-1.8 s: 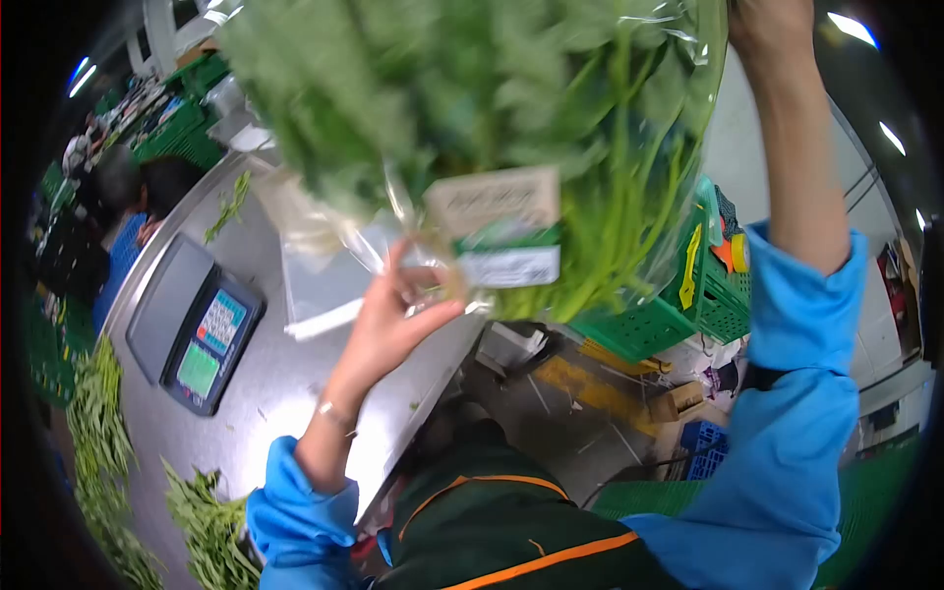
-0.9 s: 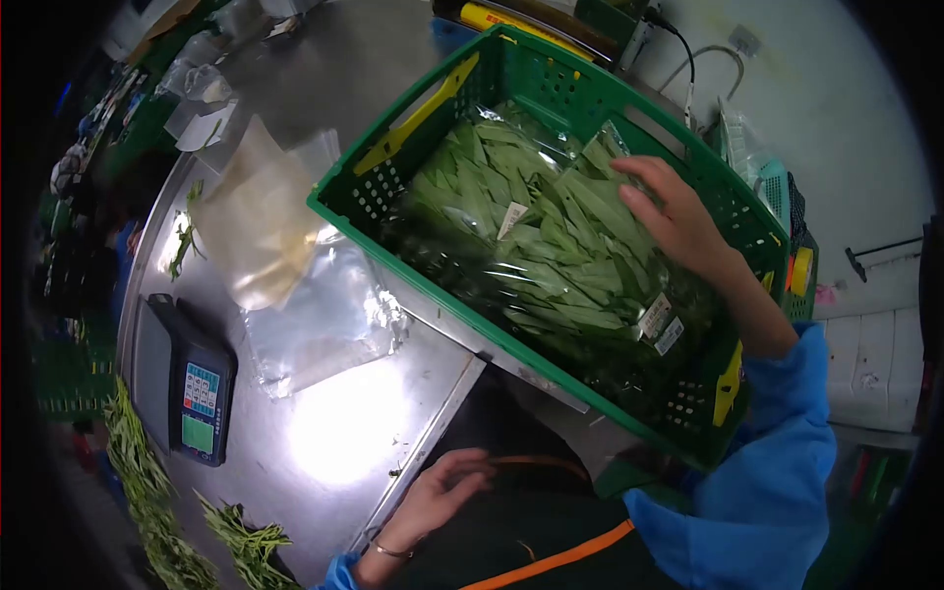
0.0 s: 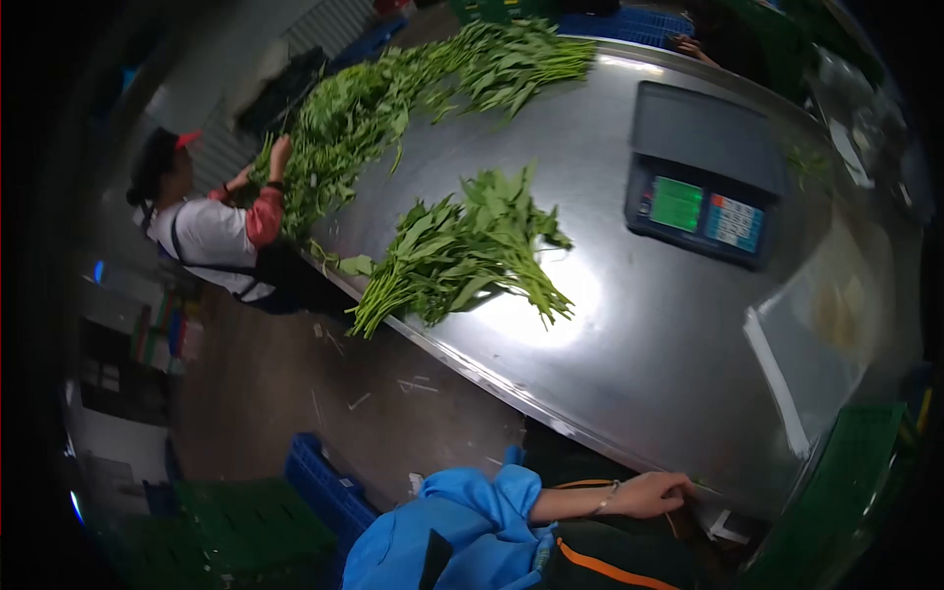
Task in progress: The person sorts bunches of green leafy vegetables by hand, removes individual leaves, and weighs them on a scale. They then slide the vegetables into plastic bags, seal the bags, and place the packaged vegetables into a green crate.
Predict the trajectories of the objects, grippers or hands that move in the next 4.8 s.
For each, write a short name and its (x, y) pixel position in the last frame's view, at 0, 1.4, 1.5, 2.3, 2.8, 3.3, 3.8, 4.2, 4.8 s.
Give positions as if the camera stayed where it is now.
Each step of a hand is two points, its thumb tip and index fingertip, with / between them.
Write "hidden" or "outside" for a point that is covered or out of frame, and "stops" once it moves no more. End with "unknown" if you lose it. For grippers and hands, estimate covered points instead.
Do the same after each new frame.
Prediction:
bunch of water spinach: (457, 258) (329, 177) (315, 174) (461, 226) (463, 242) (458, 244) (461, 239) (467, 237) (458, 250)
small green leaf sprig: hidden hidden hidden hidden hidden hidden (461, 220) (409, 243) (393, 181)
left hand: (680, 500)/(687, 488) (323, 235)/(335, 234) (340, 217)/(348, 219) (464, 275)/(486, 277) (463, 286)/(488, 285) (464, 290)/(489, 289) (469, 271)/(487, 279) (477, 275)/(494, 284) (467, 289)/(489, 291)

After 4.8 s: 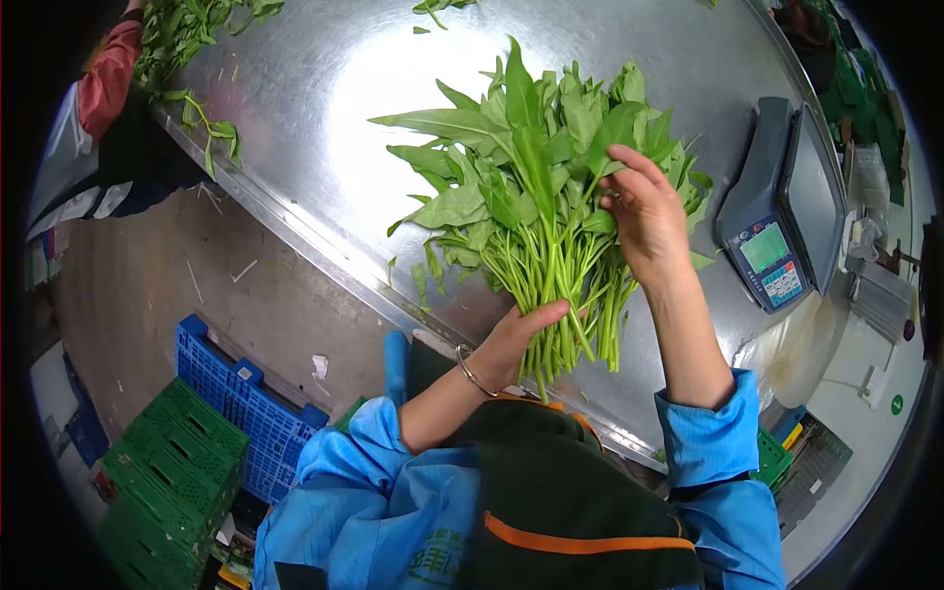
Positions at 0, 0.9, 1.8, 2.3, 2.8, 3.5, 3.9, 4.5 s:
bunch of water spinach: (543, 206) (559, 208) (551, 211) (561, 212) (549, 205) (597, 204) (601, 212) outside
long water spinach stalk: (538, 184) (730, 43) hidden hidden hidden hidden hidden hidden
left hand: (563, 306)/(574, 292) (563, 301)/(573, 292) (576, 326)/(561, 276) (593, 351)/(562, 271) (596, 355)/(572, 277) (600, 319)/(594, 290) (572, 304)/(603, 296) (453, 72)/(428, 88)
right hand: (618, 170)/(610, 149) (765, 115)/(774, 98) (563, 173)/(591, 179) outside/(491, 13) (560, 199)/(563, 177) (614, 305)/(602, 299) (634, 313)/(611, 305) (778, 324)/(781, 297)

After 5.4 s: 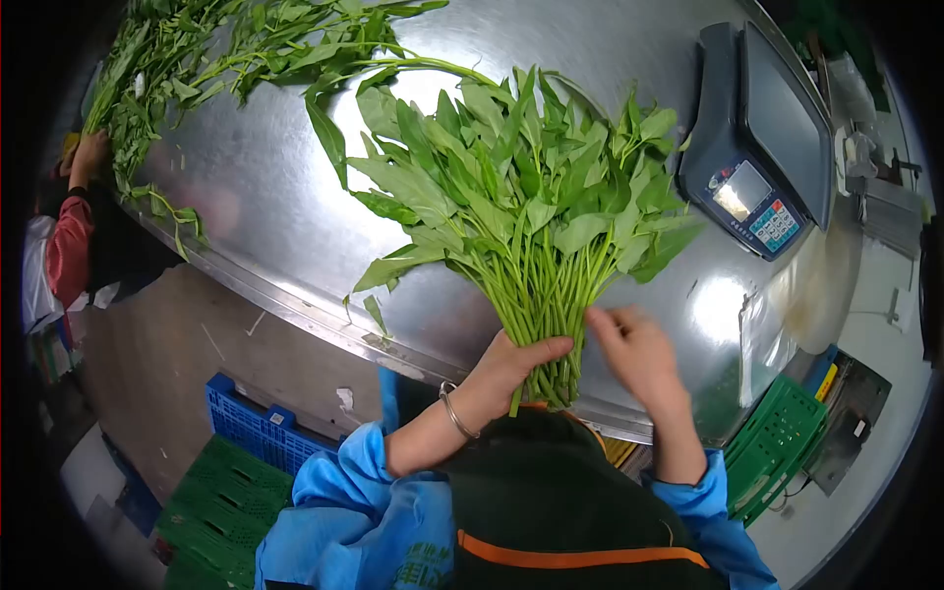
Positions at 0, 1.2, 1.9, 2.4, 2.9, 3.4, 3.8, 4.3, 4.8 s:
short water spinach stalk: hidden (605, 242) (618, 251) (635, 224) (535, 113) (434, 33) stops
left hand: (568, 342)/(568, 316) (559, 335)/(567, 325) (572, 345)/(572, 315) (573, 351)/(572, 324) (566, 348)/(568, 328) (565, 344)/(564, 322) (559, 334)/(563, 324) (555, 343)/(556, 325) (545, 339)/(550, 326)
right hand: (590, 318)/(603, 317) (579, 255)/(578, 253) (581, 262)/(584, 253) (610, 234)/(609, 225) unknown

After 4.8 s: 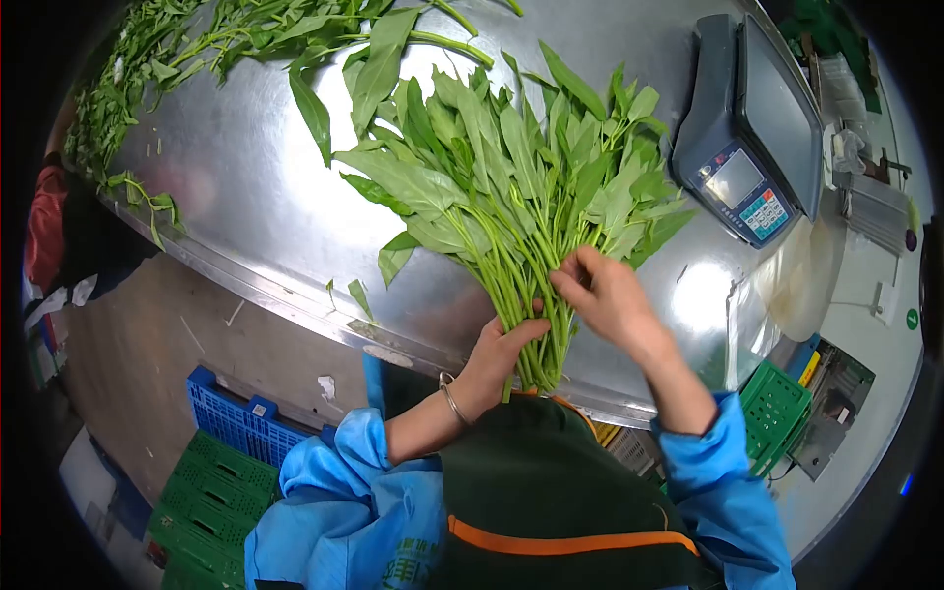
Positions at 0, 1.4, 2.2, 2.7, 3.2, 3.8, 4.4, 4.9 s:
bunch of water spinach: (516, 206) (483, 212) (526, 244) (532, 233) (526, 231) (432, 248) (495, 231) (302, 252)
left hand: (541, 323)/(545, 310) (482, 305)/(484, 298) (559, 355)/(551, 333) (553, 353)/(545, 330) (538, 366)/(536, 332) (495, 309)/(485, 298) (540, 319)/(528, 303) (441, 309)/(409, 259)
right hand: (559, 271)/(577, 266) (630, 313)/(623, 306) (582, 319)/(562, 302) (583, 308)/(567, 298) (556, 303)/(555, 281) (589, 314)/(583, 295) (571, 337)/(571, 304) (650, 302)/(645, 284)

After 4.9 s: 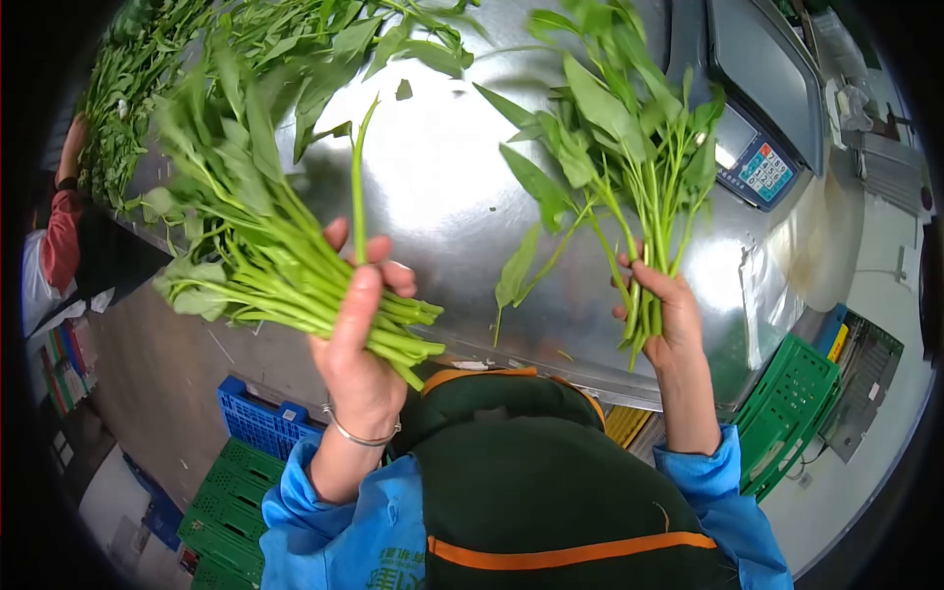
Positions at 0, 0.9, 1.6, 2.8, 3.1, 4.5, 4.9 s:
bunch of water spinach: (273, 236) (524, 181) (482, 186) (479, 191) (475, 194) (472, 194) (456, 184)
left hand: (377, 270)/(357, 232) (562, 273)/(562, 259) (500, 280)/(495, 270) (545, 315)/(543, 287) (520, 284)/(534, 276) (529, 287)/(532, 265) (504, 281)/(511, 257)
right hand: (633, 265)/(629, 249) (579, 280)/(572, 272) (550, 278)/(537, 270) (523, 263)/(541, 240) (534, 297)/(543, 285) (558, 262)/(560, 241) (600, 238)/(593, 223)

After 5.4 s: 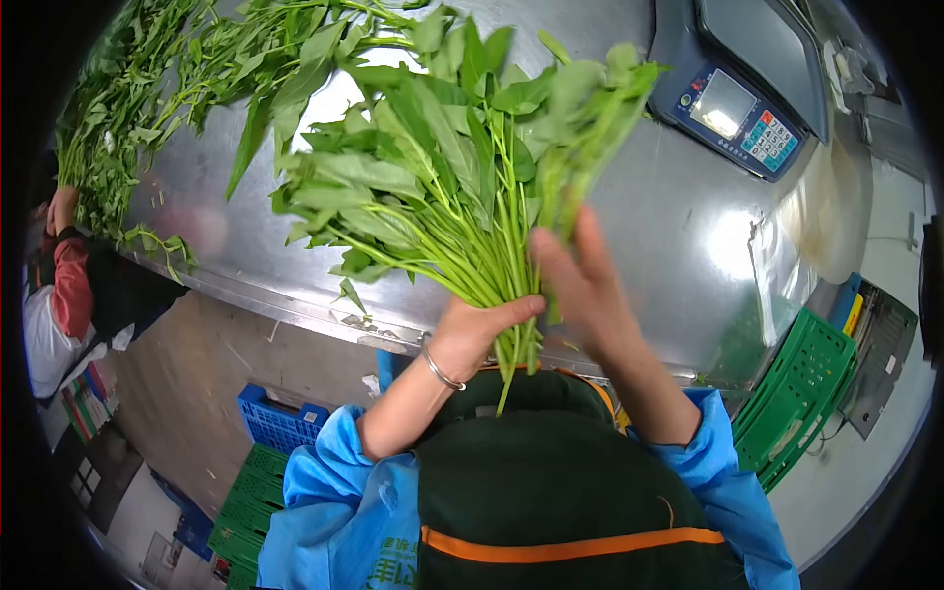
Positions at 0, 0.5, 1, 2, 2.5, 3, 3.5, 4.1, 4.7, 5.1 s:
bunch of water spinach: (457, 184) (457, 184) (498, 216) (668, 278) (652, 259) (649, 262) (664, 257) (675, 270) (764, 281) (805, 294)
thin water spinach stalk: hidden hidden (682, 248) (725, 284) (757, 325) (742, 278) (772, 341) hidden hidden hidden
left hand: (534, 299)/(524, 259) (532, 290)/(540, 271) (622, 349)/(603, 298) (711, 344)/(704, 332) (705, 324)/(697, 314) (699, 341)/(702, 322) (728, 316)/(723, 302) (726, 323)/(726, 307) (723, 398)/(743, 353) (731, 328)/(718, 300)
right hand: (547, 239)/(562, 192) (544, 294)/(537, 281) (668, 315)/(664, 289) (716, 336)/(705, 325) (750, 391)/(743, 386) (711, 332)/(709, 329) (727, 396)/(724, 393) (729, 340)/(746, 300) (731, 319)/(712, 313) (805, 365)/(794, 342)

